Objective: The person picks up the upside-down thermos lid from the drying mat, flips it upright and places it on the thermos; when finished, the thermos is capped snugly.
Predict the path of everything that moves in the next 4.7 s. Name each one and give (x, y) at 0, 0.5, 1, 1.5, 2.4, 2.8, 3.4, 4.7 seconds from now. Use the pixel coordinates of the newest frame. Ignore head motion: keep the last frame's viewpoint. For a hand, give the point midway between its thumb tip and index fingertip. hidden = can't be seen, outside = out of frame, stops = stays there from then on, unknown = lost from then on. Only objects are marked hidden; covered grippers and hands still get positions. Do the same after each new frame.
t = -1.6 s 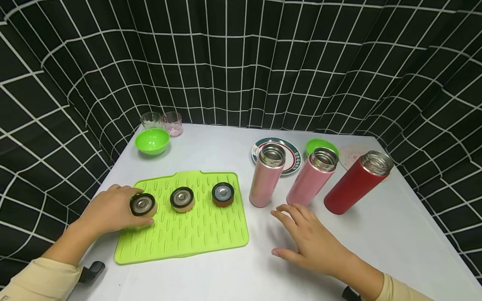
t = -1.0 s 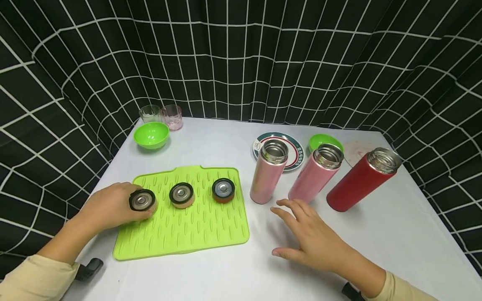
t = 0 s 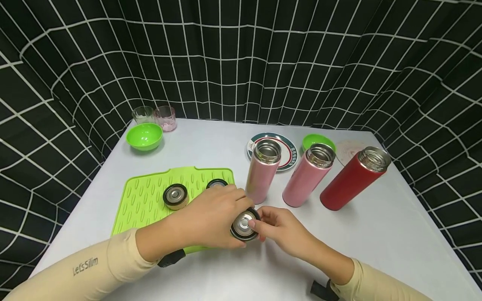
pink thermos lid with steel top: (246, 224) (250, 207) (251, 203) (261, 146) (271, 144) (271, 143) (269, 142) (273, 143)
left hand: (252, 229) (258, 212) (258, 208) (266, 151) (275, 145) stops
right hand: (256, 227) (259, 210) (265, 208) (279, 180) (259, 172) stops

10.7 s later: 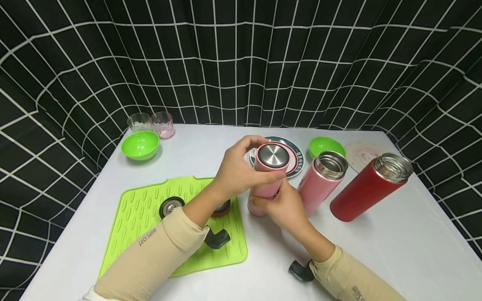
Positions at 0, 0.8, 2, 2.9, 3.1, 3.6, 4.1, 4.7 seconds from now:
pink thermos lid with steel top: (172, 207) (172, 207) (172, 207) (172, 207) (171, 209) (172, 209) (219, 227) (272, 246)
left hand: (280, 159) (283, 159) (285, 161) (196, 211) (179, 210) (180, 211) (223, 226) (273, 237)
right hand: (263, 188) (263, 189) (271, 190) (279, 235) (279, 239) (282, 239) (272, 238) (275, 235)

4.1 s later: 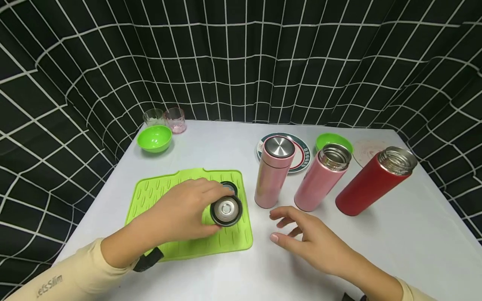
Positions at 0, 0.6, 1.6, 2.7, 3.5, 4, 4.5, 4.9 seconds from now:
pink thermos lid with steel top: (227, 210) (274, 226) (261, 207) (297, 196) (295, 199) stops
pink thermos bottle: (321, 178) (321, 178) (321, 178) (279, 232) (279, 235) (279, 232) stops
left hand: (230, 213) (277, 222) (271, 213) (304, 201) (302, 206) stops
right hand: (276, 225) (279, 222) (329, 179) (278, 235) (280, 238) (276, 241) (277, 241) (276, 236)

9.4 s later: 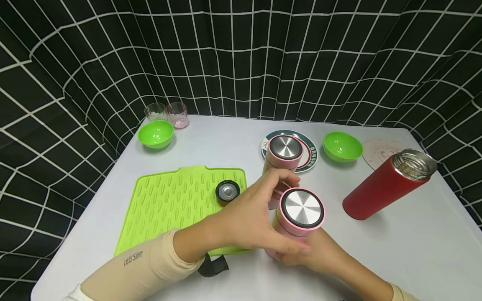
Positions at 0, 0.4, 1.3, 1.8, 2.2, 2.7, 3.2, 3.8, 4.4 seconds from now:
pink thermos lid with steel top: (301, 211) (302, 210) (303, 210) (304, 209) (321, 209) (345, 161) (344, 152) stops
pink thermos bottle: (285, 236) (284, 240) (286, 236) (284, 239) (301, 231) (327, 189) (326, 180) stops
left hand: (309, 214) (307, 212) (312, 216) (313, 215) (284, 209) (237, 193) (236, 193) stops
right hand: (281, 248) (282, 246) (281, 244) (283, 242) (295, 242) (322, 196) (321, 187) (329, 196) (408, 200)

